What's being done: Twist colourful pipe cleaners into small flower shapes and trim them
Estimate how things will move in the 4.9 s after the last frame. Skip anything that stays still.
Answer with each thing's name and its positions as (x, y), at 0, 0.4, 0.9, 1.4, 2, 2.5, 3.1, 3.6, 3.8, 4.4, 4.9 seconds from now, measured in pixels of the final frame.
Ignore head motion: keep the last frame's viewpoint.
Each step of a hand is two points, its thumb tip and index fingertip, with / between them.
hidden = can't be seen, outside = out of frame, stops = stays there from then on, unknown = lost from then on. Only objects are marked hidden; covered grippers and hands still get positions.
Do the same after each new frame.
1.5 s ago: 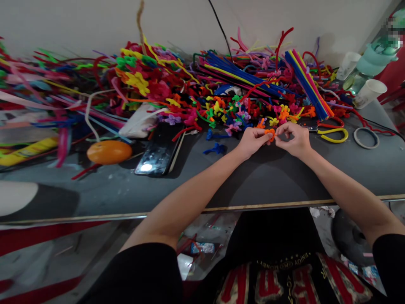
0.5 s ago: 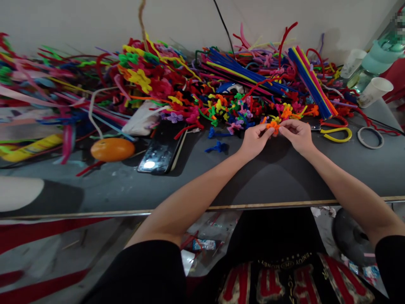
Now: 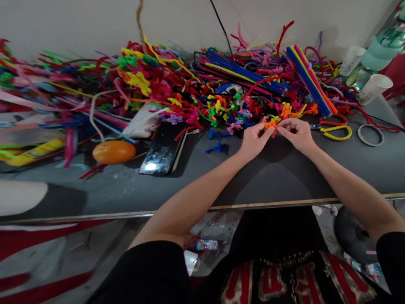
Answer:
orange pipe cleaner flower: (271, 126) (271, 129) (271, 130) (275, 129) (278, 135) (276, 135) (274, 127) (275, 129) (275, 132) (275, 132) (276, 137)
left hand: (277, 127)/(274, 136) (278, 129)/(273, 139) (278, 129)/(272, 140) (280, 131)/(277, 136) (281, 136)/(278, 137) (280, 138)/(277, 140) (276, 129)/(276, 129) (278, 131)/(277, 132) (277, 134)/(276, 133) (279, 131)/(277, 137) (281, 135)/(279, 138)
right hand: (276, 128)/(277, 129) (278, 132)/(275, 132) (278, 132)/(276, 133) (278, 131)/(279, 130) (277, 140)/(272, 123) (277, 141)/(270, 123) (275, 131)/(276, 130) (274, 134)/(276, 133) (273, 136)/(276, 135) (280, 124)/(276, 124) (276, 134)/(274, 132)

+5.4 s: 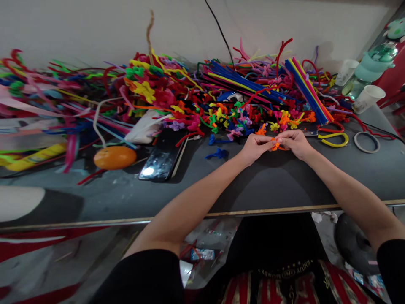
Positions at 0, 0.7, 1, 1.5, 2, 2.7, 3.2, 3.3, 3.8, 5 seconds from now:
orange pipe cleaner flower: (277, 145) (278, 147) (278, 148) (277, 148) (278, 146) (272, 135) (272, 136) (272, 137) (276, 142) (273, 137)
left hand: (279, 142)/(279, 145) (279, 146)/(276, 149) (281, 146)/(276, 151) (281, 149)/(278, 150) (281, 147)/(277, 148) (275, 136)/(273, 134) (276, 140)/(274, 137) (276, 140)/(274, 138) (278, 143)/(277, 142) (276, 140)/(269, 127)
right hand: (276, 140)/(274, 140) (279, 142)/(271, 139) (279, 146)/(273, 140) (277, 149)/(268, 138) (276, 142)/(269, 136) (271, 140)/(273, 138) (273, 143)/(273, 140) (273, 144)/(273, 141) (275, 146)/(276, 143) (274, 140)/(270, 127)

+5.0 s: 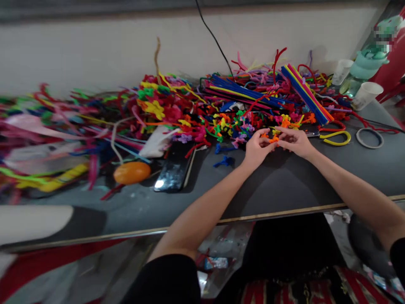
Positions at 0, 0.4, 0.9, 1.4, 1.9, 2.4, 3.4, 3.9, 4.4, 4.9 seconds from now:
left hand: (277, 144)/(270, 131) (275, 141)/(275, 138) (277, 140)/(275, 141) (278, 143)/(276, 145) (280, 143)/(275, 147) (276, 142)/(275, 140) (278, 146)/(275, 145) (279, 149)/(274, 150) (277, 143)/(273, 145) (277, 141)/(273, 144)
right hand: (275, 144)/(271, 131) (274, 144)/(272, 135) (276, 142)/(274, 139) (275, 142)/(273, 143) (276, 142)/(274, 144) (277, 138)/(275, 140) (275, 150)/(276, 145) (273, 153)/(277, 147) (273, 145)/(274, 143) (273, 142)/(272, 141)

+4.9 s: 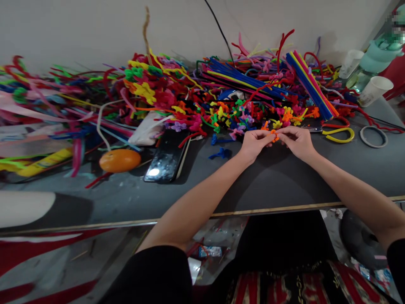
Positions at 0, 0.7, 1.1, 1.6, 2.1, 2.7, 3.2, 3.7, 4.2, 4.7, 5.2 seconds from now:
left hand: (279, 135)/(275, 138) (280, 135)/(276, 138) (282, 136)/(276, 139) (283, 139)/(279, 139) (283, 143)/(277, 144) (284, 141)/(274, 133) (278, 134)/(276, 129) (279, 133)/(278, 136) (280, 136)/(278, 142) stops
right hand: (275, 135)/(274, 135) (276, 135)/(276, 135) (276, 134)/(276, 136) (278, 139)/(277, 137) (277, 145)/(276, 139) (277, 138)/(273, 136) (277, 134)/(276, 131) stops

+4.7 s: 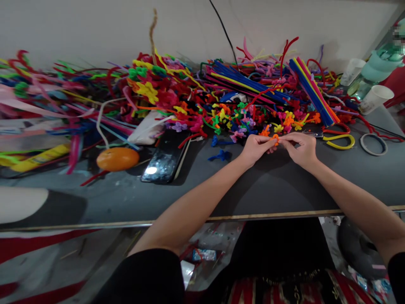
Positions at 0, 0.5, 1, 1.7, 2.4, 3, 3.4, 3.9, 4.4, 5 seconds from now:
left hand: (282, 140)/(277, 147) (281, 140)/(277, 147) (283, 141)/(280, 146) (286, 149)/(280, 151) (275, 138)/(274, 137) (274, 137)/(273, 139) (277, 139)/(275, 141) (276, 134)/(275, 136) (275, 134)/(276, 134) (274, 132)/(273, 134)
right hand: (279, 139)/(276, 142) (280, 140)/(276, 142) (281, 145)/(279, 142) (278, 153)/(281, 149) (279, 140)/(276, 140) (278, 142)/(276, 137) (279, 137)/(276, 137) (280, 137)/(278, 137) (278, 140)/(273, 138) (276, 135)/(271, 134)

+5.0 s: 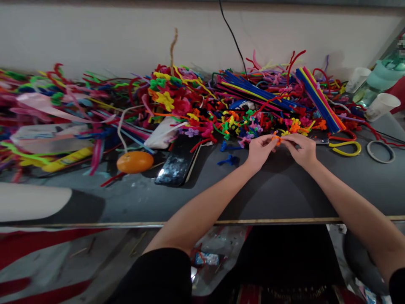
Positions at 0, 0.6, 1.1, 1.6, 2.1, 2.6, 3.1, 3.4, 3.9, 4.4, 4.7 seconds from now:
orange pipe cleaner flower: (278, 140) (276, 141) (277, 139) (279, 143) (278, 143) (280, 139) (281, 141) (281, 144) (282, 148) (277, 138) (279, 140)
left hand: (280, 138)/(279, 140) (280, 139)/(279, 142) (280, 138)/(278, 138) (283, 142)/(281, 142) (281, 145)/(281, 144) (280, 141)/(283, 136) (280, 143)/(285, 137) (281, 144)/(285, 140) (280, 151)/(288, 146) (279, 139)/(281, 136) (279, 139)/(280, 133)
right hand: (282, 141)/(278, 140) (282, 141)/(278, 144) (280, 140)/(278, 141) (280, 147)/(279, 143) (279, 149)/(279, 144) (279, 144)/(278, 142) (281, 145)/(280, 145) (280, 146)/(280, 145) (282, 152)/(282, 151) (283, 139)/(277, 136) (278, 143)/(276, 139)

